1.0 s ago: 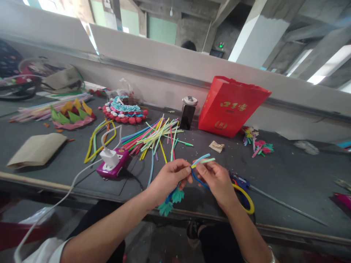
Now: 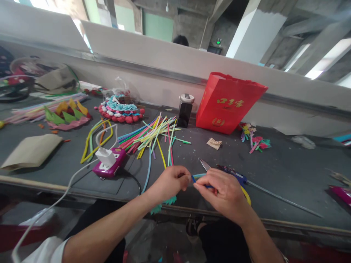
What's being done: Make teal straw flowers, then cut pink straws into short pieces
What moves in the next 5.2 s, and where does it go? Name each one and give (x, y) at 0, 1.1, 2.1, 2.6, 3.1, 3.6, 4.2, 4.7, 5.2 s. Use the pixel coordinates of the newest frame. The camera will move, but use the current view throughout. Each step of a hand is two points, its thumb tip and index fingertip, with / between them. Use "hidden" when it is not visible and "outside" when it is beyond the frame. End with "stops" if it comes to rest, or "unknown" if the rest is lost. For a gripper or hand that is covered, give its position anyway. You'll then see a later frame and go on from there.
teal straw flower bunch with blue-wrapped stem: (177, 188) (174, 183) (174, 185) (176, 189) (177, 188) (177, 186) (177, 195) (177, 187) (176, 191)
left hand: (193, 178)/(190, 185) (190, 171)/(189, 175) (190, 173)/(189, 178) (193, 182)/(193, 188) (195, 185)/(194, 192) (193, 174)/(192, 180) (193, 196)/(194, 204) (193, 175)/(193, 181) (192, 185)/(192, 192)
right hand: (196, 183)/(198, 190) (200, 185)/(196, 188) (198, 180)/(196, 184) (202, 182)/(200, 184) (197, 178)/(196, 180) (203, 186)/(199, 188) (201, 183)/(200, 186) (200, 180)/(198, 184) (202, 186)/(200, 189)

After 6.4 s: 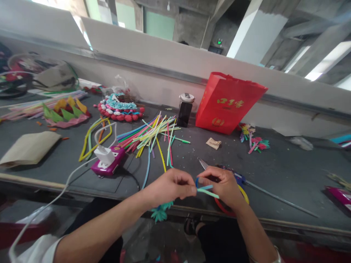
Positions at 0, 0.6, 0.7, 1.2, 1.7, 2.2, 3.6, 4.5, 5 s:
left hand: (199, 191)/(194, 196) (197, 180)/(193, 186) (196, 174)/(191, 180) (200, 202)/(195, 205) (192, 175)/(190, 178) (196, 181)/(193, 186) (193, 191)/(193, 198) (201, 197)/(200, 205) (194, 181)/(193, 186)
right hand: (197, 181)/(198, 182) (203, 191)/(201, 193) (202, 190)/(199, 192) (200, 183)/(200, 185) (203, 186)/(201, 190) (201, 182)/(201, 185) (203, 185)/(202, 189) (201, 184)/(200, 185) (203, 187)/(199, 189)

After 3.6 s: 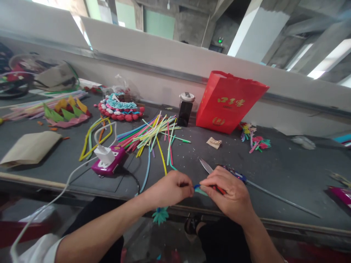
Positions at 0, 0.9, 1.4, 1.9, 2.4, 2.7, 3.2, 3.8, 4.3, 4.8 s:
left hand: (193, 191)/(192, 198) (200, 197)/(199, 205) (194, 180)/(192, 185) (199, 196)/(197, 204) (194, 175)/(194, 181) (199, 184)/(197, 193) (196, 182)/(194, 189) (198, 183)/(195, 194) (198, 178)/(193, 181) (197, 194)/(195, 199)

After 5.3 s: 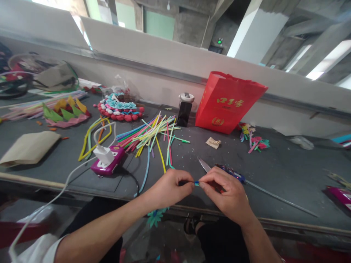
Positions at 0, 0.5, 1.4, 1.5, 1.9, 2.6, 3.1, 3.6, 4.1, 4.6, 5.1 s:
teal straw flower bunch with blue-wrapped stem: (172, 194) (172, 192) (170, 197) (170, 197) (173, 196) (176, 189) (170, 190) (168, 207) (172, 198) (170, 201) (174, 191)
left hand: (193, 186)/(192, 194) (194, 175)/(190, 180) (192, 193)/(191, 198) (193, 188)/(191, 194) (195, 176)/(190, 180) (194, 178)/(193, 181) (193, 178)/(191, 186) (196, 187)/(196, 199) (196, 181)/(192, 180) (197, 183)/(191, 190) (198, 179)/(193, 181)
right hand: (202, 182)/(201, 188) (199, 182)/(195, 186) (199, 187)/(198, 193) (199, 185)/(197, 191) (198, 182)/(193, 184) (198, 175)/(196, 178) (194, 179)/(193, 178) (199, 186)/(200, 189) (197, 178)/(195, 180) (199, 183)/(200, 187) (199, 178)/(200, 182)

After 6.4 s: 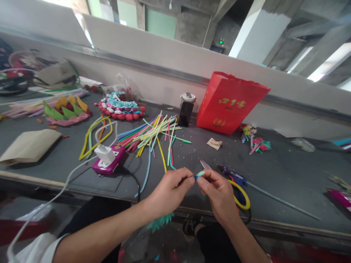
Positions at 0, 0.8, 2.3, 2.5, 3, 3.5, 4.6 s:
teal straw flower bunch with blue-wrapped stem: (174, 194) (174, 196) (169, 184) (170, 188) (169, 192) (170, 186) outside
left hand: (197, 178)/(193, 189) (198, 179)/(194, 183) (192, 177)/(191, 187) (195, 179)/(191, 188) (196, 177)/(191, 186) (191, 181)/(192, 187) outside
right hand: (198, 178)/(198, 180) (198, 177)/(200, 180) (196, 177)/(194, 179) (197, 180)/(195, 184) (197, 176)/(194, 178) (196, 177)/(194, 179) (226, 227)/(213, 217)

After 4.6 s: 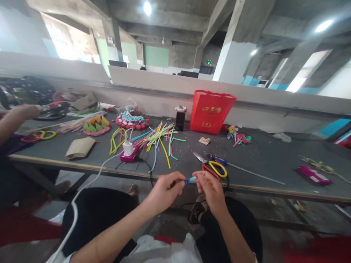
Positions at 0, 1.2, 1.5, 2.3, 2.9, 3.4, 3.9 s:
teal straw flower bunch with blue-wrapped stem: (169, 188) (147, 214) (152, 218) (161, 218) (161, 196) (166, 170) (186, 187)
scissors with red and yellow handles: (210, 165) (213, 183) (202, 218) (199, 230) (205, 184) (209, 170) (209, 170)
left hand: (186, 182)/(187, 185) (164, 182)/(166, 182) (172, 186)/(172, 190) (188, 202)/(188, 209) (175, 178)/(175, 177) (157, 159)/(156, 158) (168, 218)/(177, 215)
right hand: (201, 173)/(197, 174) (208, 198)/(205, 176) (193, 228)/(189, 200) (187, 235)/(186, 208) (199, 185)/(201, 176) (193, 172)/(190, 173) (182, 182)/(177, 186)

